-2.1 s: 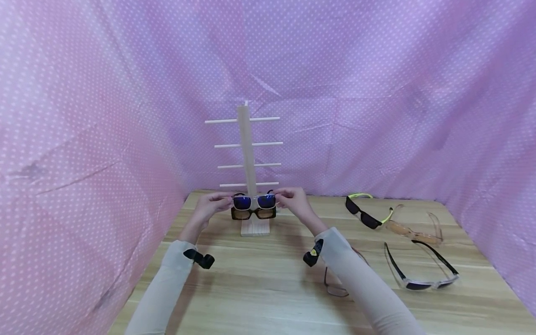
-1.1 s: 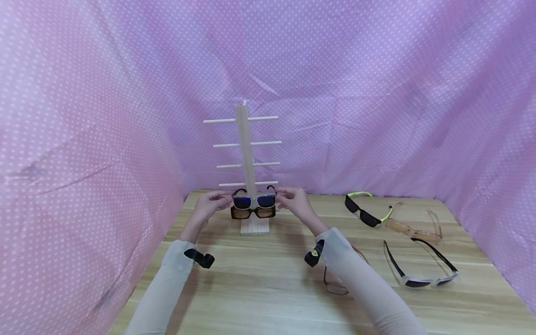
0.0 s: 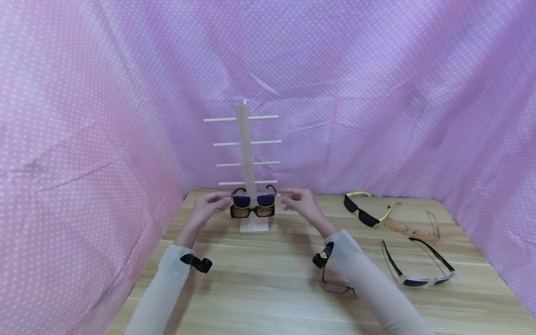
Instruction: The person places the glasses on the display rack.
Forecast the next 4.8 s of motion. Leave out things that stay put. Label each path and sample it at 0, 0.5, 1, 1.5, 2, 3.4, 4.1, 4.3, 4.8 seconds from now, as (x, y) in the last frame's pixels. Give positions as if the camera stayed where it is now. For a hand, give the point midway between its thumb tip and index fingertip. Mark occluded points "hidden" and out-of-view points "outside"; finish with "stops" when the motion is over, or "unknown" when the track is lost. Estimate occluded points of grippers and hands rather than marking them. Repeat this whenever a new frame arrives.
black sunglasses with neon yellow arms: (358, 211) (358, 211) (358, 211) (358, 211) (358, 211) (359, 210) (356, 212) (354, 217) (347, 222)
left hand: (226, 198) (244, 203) (272, 209) (299, 218) (314, 220) (327, 210) stops
right hand: (280, 196) (294, 199) (315, 203) (341, 207) (362, 210) (381, 223) (376, 227) (374, 229) (369, 231)

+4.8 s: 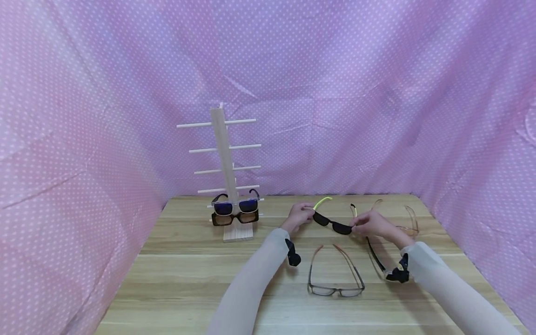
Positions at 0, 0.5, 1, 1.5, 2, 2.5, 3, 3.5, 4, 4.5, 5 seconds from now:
black sunglasses with neon yellow arms: (331, 223) (330, 221) (329, 216) (326, 208) (325, 204) (317, 207) (304, 214) (292, 216) (268, 210) (257, 201) (244, 204)
left hand: (314, 211) (312, 211) (309, 208) (304, 204) (299, 203) (284, 207) (265, 211) (252, 213) (231, 209) (221, 202) (210, 203)
right hand: (353, 231) (351, 227) (350, 218) (349, 205) (348, 195) (340, 193) (327, 198) (317, 200) (294, 199) (284, 192) (274, 196)

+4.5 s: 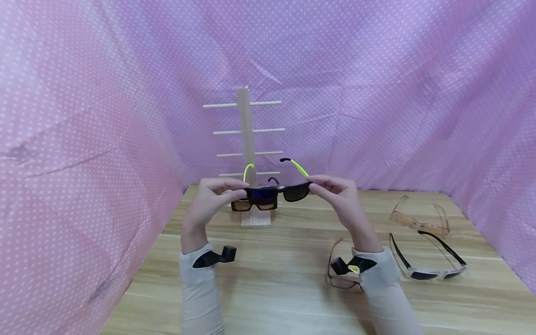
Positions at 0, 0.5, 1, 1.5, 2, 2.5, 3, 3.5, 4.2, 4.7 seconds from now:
black sunglasses with neon yellow arms: (280, 193) (267, 195) (264, 196) (261, 192) (256, 190) (255, 185) (252, 182) stops
left hand: (243, 192) (232, 192) (231, 191) (229, 187) (225, 184) (225, 182) (223, 178) stops
right hand: (307, 184) (296, 188) (291, 187) (286, 185) (282, 182) (277, 179) (274, 177) stops

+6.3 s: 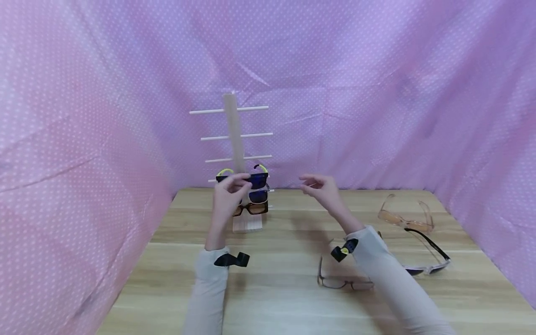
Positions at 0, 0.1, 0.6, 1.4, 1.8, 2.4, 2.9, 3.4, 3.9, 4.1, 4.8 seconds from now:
gray-framed clear eyeglasses with orange arms: (348, 283) (348, 283) (348, 283) (348, 283) (354, 287) (350, 286) (343, 275) (329, 265) (323, 253) (322, 245) (320, 218)
left hand: (248, 181) (261, 185) (301, 218) (316, 262) (321, 272) (321, 278) (316, 270) (307, 256) (302, 243) (301, 236) (298, 211)
right hand: (299, 183) (305, 183) (327, 205) (363, 256) (368, 273) (367, 277) (361, 271) (351, 261) (346, 251) (345, 244) (343, 213)

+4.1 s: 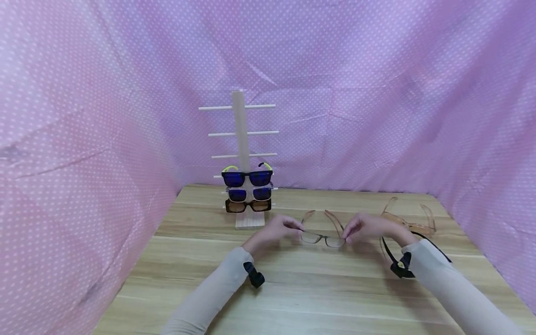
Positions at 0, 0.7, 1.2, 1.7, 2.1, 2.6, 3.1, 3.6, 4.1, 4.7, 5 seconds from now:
gray-framed clear eyeglasses with orange arms: (322, 238) (322, 212) (319, 191) (309, 180) (298, 179) (281, 177) (261, 174) (248, 176) stops
left hand: (303, 234) (300, 209) (293, 187) (279, 178) (267, 178) (247, 176) (225, 173) (213, 175) (210, 174) (214, 173) (216, 172)
right hand: (346, 243) (345, 212) (345, 188) (336, 176) (325, 173) (310, 171) (290, 168) (277, 167) (273, 171) stops

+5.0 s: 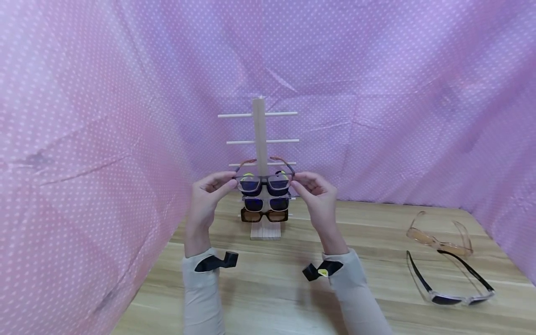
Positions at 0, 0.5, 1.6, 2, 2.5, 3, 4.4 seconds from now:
gray-framed clear eyeglasses with orange arms: (265, 181) (261, 172) (263, 168) stops
left hand: (232, 179) (229, 170) (235, 168) (236, 168) (236, 168) (235, 168) (324, 194)
right hand: (292, 181) (289, 173) (287, 172) (288, 170) (287, 168) (292, 169) (397, 215)

